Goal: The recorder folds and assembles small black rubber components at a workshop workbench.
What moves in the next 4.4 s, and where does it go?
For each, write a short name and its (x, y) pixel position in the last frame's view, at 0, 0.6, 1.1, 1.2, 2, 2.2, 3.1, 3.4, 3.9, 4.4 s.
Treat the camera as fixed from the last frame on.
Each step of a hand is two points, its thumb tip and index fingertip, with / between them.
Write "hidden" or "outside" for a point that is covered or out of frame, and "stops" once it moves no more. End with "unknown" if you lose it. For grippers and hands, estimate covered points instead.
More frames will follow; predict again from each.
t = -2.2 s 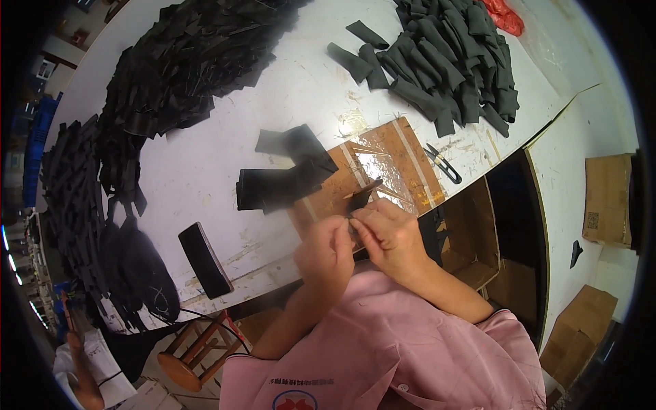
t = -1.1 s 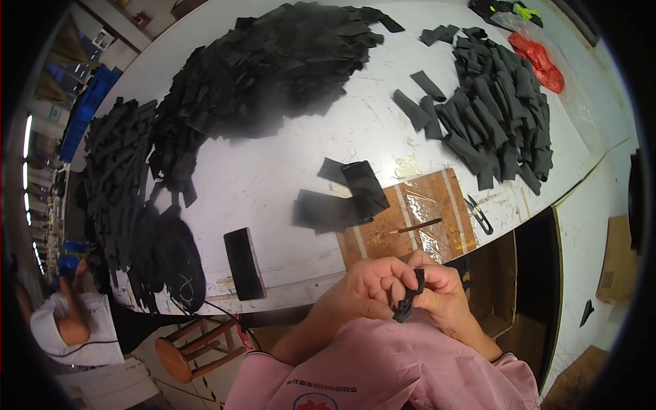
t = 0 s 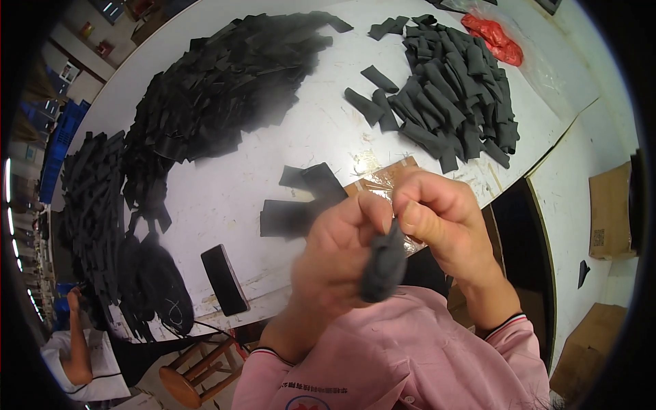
dark grey fabric sleeve: (383, 264) (366, 218) (345, 214) (361, 216) (357, 217) (356, 213) hidden hidden hidden hidden
small grey fabric sleeve: (294, 177) (294, 177) (294, 177) (294, 177) (294, 177) (294, 177) (291, 146) (304, 140) (400, 81) hidden
black fabric sleeve: (325, 184) (325, 184) (325, 184) (325, 184) (325, 184) (325, 184) (325, 184) (325, 184) (325, 184) (324, 156)
left hand: (359, 238)/(374, 218) (343, 213)/(350, 197) (334, 218)/(335, 211) (352, 218)/(353, 208) (327, 210)/(336, 206) (316, 190)/(322, 186) (277, 148)/(264, 136) (288, 143)/(273, 127) (351, 97)/(329, 74) (316, 173)/(307, 161)
right hand: (399, 203)/(399, 218) (370, 200)/(373, 218) (376, 230)/(383, 213) (373, 232)/(378, 217) (367, 232)/(377, 221) (369, 227)/(383, 218) (364, 270)/(375, 271) (376, 270)/(386, 273) (379, 276)/(387, 278) (360, 282)/(367, 282)

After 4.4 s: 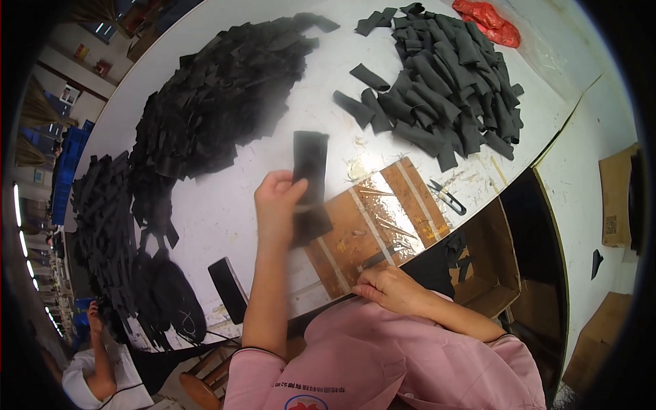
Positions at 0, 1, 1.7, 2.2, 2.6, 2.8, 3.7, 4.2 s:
black fabric sleeve: (310, 169) (336, 268) (308, 252) (327, 276) (348, 280) (332, 282) (334, 231) (336, 241)
left hand: (305, 185)/(296, 174) (338, 286)/(341, 276) (342, 266)/(336, 262) (346, 267)/(339, 253) (367, 277)/(365, 258) (356, 272)/(348, 261) (318, 212)/(323, 197) (330, 231)/(334, 227)
right hand: (357, 290)/(365, 289) (364, 247)/(359, 238) (364, 258)/(363, 255) (361, 253)/(364, 260) (375, 264)/(381, 263) (367, 260)/(374, 255) (348, 207)/(356, 226) (358, 242)/(365, 209)

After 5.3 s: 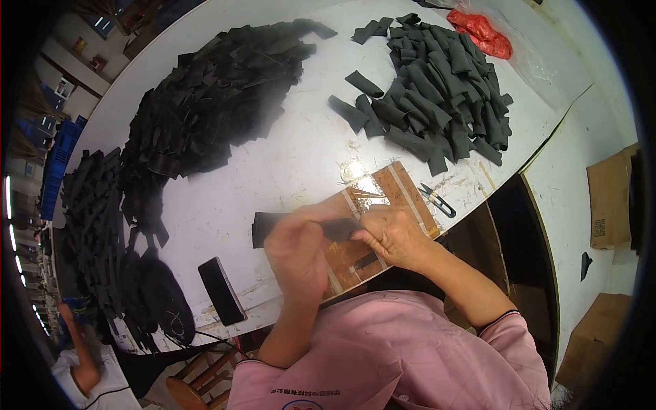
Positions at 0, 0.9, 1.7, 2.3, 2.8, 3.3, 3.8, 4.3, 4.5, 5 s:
black fabric sleeve: (339, 230) hidden (351, 82) stops
black fabric sleeve: (268, 229) (279, 227) (334, 290) (340, 297) (324, 269) (298, 249) (314, 254) (342, 283) (348, 290) (344, 233)
left hand: (313, 227)/(319, 219) (305, 227)/(291, 220) (310, 281)/(316, 276) (321, 281)/(328, 280) (314, 282)/(314, 279) (306, 271)/(301, 261) (307, 271)/(300, 251) (339, 269)/(331, 259) (330, 252)/(342, 247) (322, 213)/(337, 190)
right hand: (352, 239)/(372, 233) (400, 145)/(386, 165) (325, 283)/(333, 273) (337, 284)/(345, 278) (323, 287)/(326, 266) (326, 261)/(325, 257) (326, 251)/(329, 263) (351, 268)/(358, 266) (360, 241)/(368, 244) (351, 197)/(355, 217)

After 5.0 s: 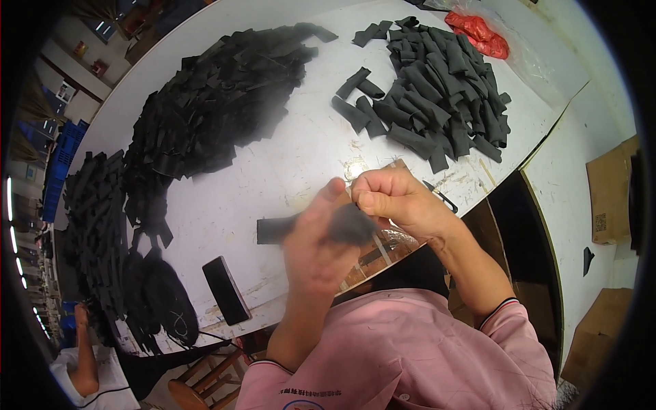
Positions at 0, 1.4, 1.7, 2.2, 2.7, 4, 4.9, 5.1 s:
black fabric sleeve: (351, 225) (381, 217) (371, 216) (341, 217) hidden hidden hidden hidden
black fabric sleeve: hidden hidden hidden hidden (321, 241) (333, 228) (327, 237) (336, 240)
left hand: (328, 208)/(343, 185) (377, 220)/(375, 211) (381, 221)/(381, 208) (315, 208)/(315, 202) (313, 234)/(312, 228) (336, 261)/(335, 259) (329, 263)/(321, 248) (321, 257)/(316, 243)
right hand: (356, 191)/(361, 212) (362, 233)/(364, 223) (364, 233)/(367, 226) (359, 227)/(377, 229) (339, 267)/(349, 254) (345, 270)/(350, 253) (345, 254)/(345, 251) (343, 255)/(340, 257)

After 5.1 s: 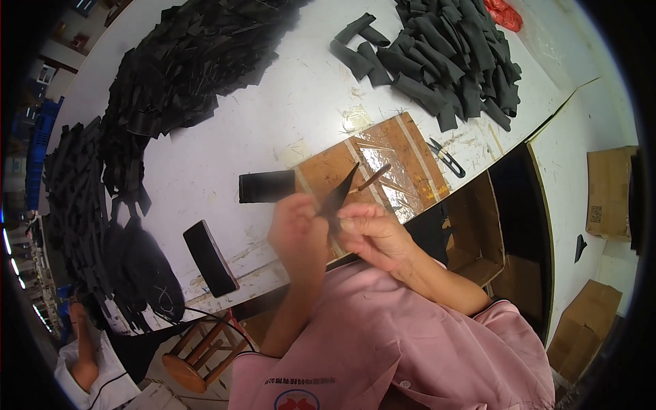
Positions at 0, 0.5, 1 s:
black fabric sleeve: (336, 200) (366, 277) (386, 217)
left hand: (317, 219)/(311, 203) (360, 284)/(375, 250) (359, 195)/(361, 163)
right hand: (345, 218)/(340, 219) (367, 245)/(368, 249) (395, 185)/(396, 188)

